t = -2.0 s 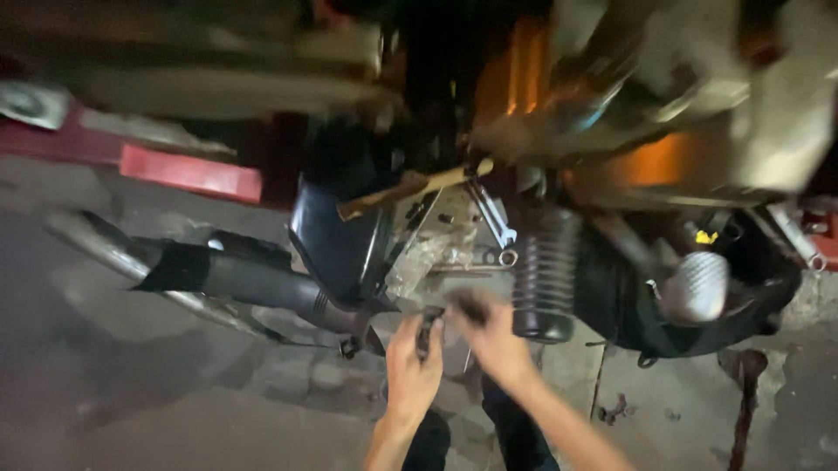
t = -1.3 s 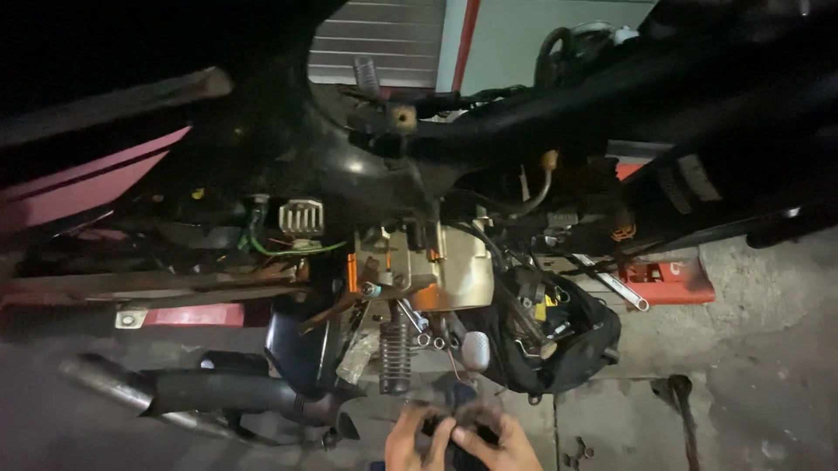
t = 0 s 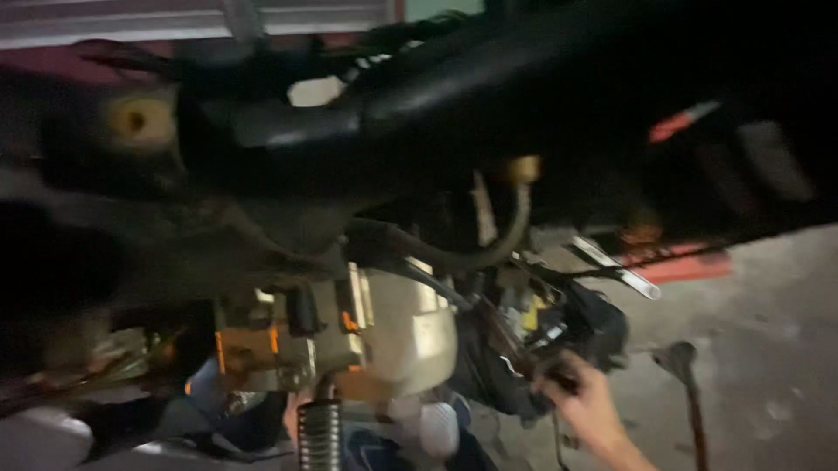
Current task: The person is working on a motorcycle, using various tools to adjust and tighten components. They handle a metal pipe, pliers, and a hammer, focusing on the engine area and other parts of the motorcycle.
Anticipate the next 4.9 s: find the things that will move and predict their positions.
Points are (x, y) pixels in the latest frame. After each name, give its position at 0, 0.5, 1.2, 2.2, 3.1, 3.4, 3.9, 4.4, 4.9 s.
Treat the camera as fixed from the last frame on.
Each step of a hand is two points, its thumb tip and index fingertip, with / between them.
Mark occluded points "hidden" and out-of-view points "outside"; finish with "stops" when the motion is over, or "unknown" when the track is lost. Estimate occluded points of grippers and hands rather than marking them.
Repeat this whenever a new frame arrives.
rusty hammer: (505, 340) (435, 309) (426, 340) (425, 346) (426, 369) (424, 368) (419, 381) (419, 366) (449, 350)
right hand: (534, 371)/(529, 355) (450, 344)/(461, 318) (494, 325)/(494, 302) (454, 253)/(454, 239) (452, 284)/(447, 274) (450, 291)/(446, 273) (440, 276)/(443, 270) (458, 290)/(457, 275) (519, 381)/(506, 370)

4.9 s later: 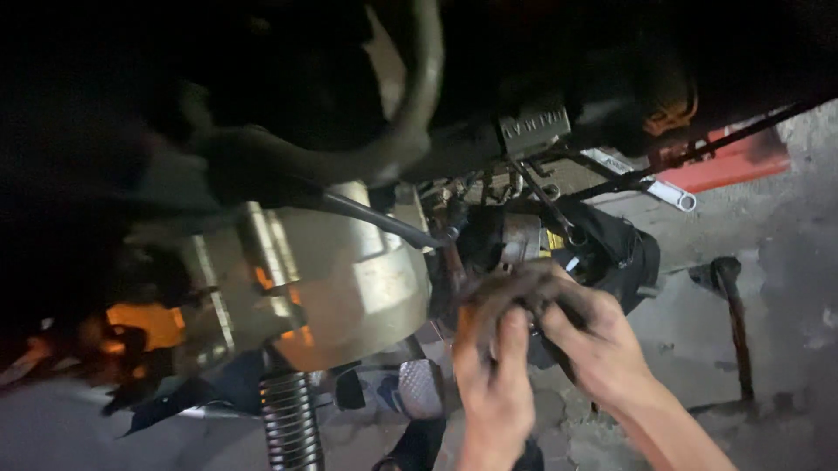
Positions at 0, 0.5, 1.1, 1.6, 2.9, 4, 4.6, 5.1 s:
left hand: (516, 309)/(524, 286) (568, 337)/(569, 314) (461, 385)/(448, 360) (386, 420)/(378, 396) (337, 332)/(340, 323) (380, 305)/(357, 291) (363, 307)/(341, 303) (359, 299)/(341, 296)
right hand: (538, 307)/(523, 297) (622, 326)/(584, 334) (501, 362)/(499, 360) (485, 367)/(487, 373) (399, 333)/(407, 296) (402, 392)/(398, 382) (426, 376)/(428, 355) (408, 418)/(404, 405)

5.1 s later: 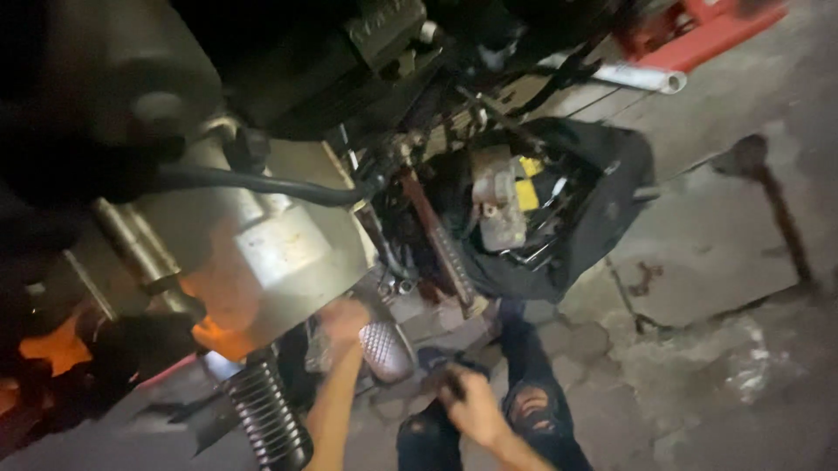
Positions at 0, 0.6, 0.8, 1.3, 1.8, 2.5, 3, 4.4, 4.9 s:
left hand: (358, 282)/(339, 285) (396, 291)/(387, 257) (391, 293)/(385, 258) (360, 300)/(362, 293) (335, 281)/(328, 281) (282, 350)/(266, 323) unknown
right hand: (438, 388)/(430, 376) (434, 271)/(451, 233) (423, 292)/(427, 264) (415, 295)/(415, 250) (421, 265)/(423, 250) (450, 336)/(436, 307) unknown

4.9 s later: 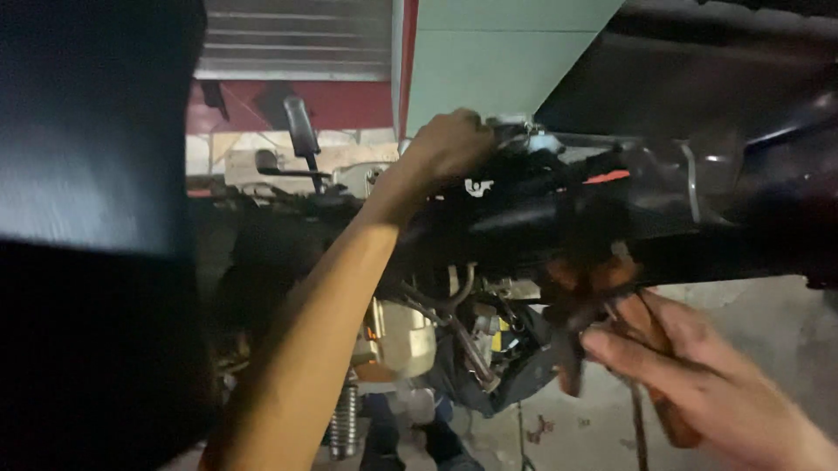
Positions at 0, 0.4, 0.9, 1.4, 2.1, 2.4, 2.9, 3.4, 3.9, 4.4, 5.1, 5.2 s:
orange-handled pliers: (602, 285) (570, 185) (533, 69) (537, 79) (529, 94) (536, 70) (555, 74) (545, 84) (548, 81) (551, 92) (544, 99) (543, 97)
dark rubber hose: (487, 133) (474, 129) (475, 122) hidden hidden hidden (477, 168) (472, 178) (473, 181) (488, 160) (513, 126) (511, 124)
left hand: (491, 122)/(472, 141) (490, 144)/(486, 131) (488, 117)/(477, 111) (521, 113)/(487, 94) (485, 147)/(477, 149) (506, 131)/(497, 120) (497, 143)/(486, 155) (492, 141)/(480, 158) (490, 155)/(474, 151) (492, 150)/(483, 138) (566, 147)/(528, 124) (574, 141)/(529, 115)

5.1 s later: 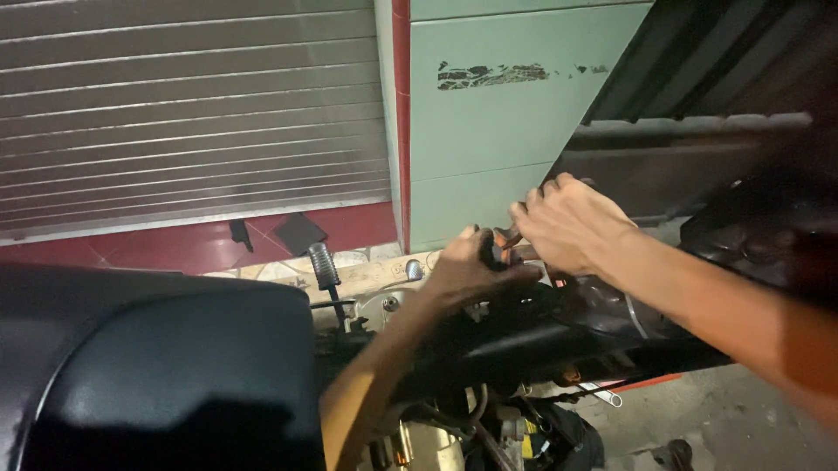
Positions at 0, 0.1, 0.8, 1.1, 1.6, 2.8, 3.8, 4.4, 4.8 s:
dark rubber hose: (487, 262) (486, 259) hidden hidden hidden (471, 266) stops
left hand: (532, 281)/(500, 255) (538, 274)/(501, 247) (538, 258)/(514, 265) (538, 260)/(512, 270) (534, 254)/(502, 253) (466, 252)/(476, 247) (458, 246)/(464, 230) (463, 256)/(474, 254) (458, 229)/(468, 253)
right hand: (532, 234)/(527, 204) (536, 235)/(531, 207) (549, 237)/(534, 207) (551, 248)/(530, 205) (542, 255)/(528, 196) (569, 220)/(543, 192) stops

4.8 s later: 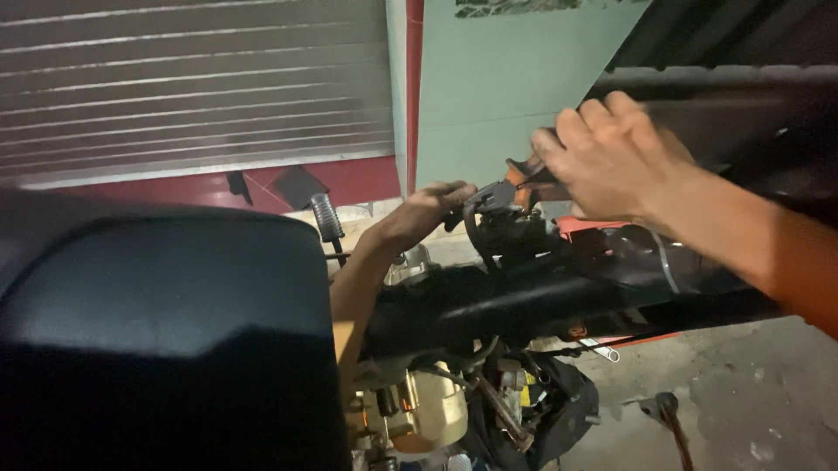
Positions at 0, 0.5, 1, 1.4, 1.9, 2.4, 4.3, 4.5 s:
orange-handled pliers: (522, 184) (521, 185) (519, 188) (517, 180) (516, 175) (511, 171) hidden hidden
dark rubber hose: (470, 220) (467, 218) (466, 221) (468, 213) (464, 205) (468, 210) (483, 203) (480, 208)
left hand: (462, 179)/(471, 206) (464, 192)/(473, 204) (472, 193)/(476, 206) (494, 212)/(488, 195) (495, 213)/(484, 208) (459, 169)/(468, 163) (473, 170)/(494, 175) (492, 177)/(504, 190)
right hand: (580, 166)/(554, 132) (576, 162)/(556, 132) (573, 164)/(548, 132) (572, 160)/(557, 130) (569, 148)/(558, 130) (540, 144)/(515, 109) unknown

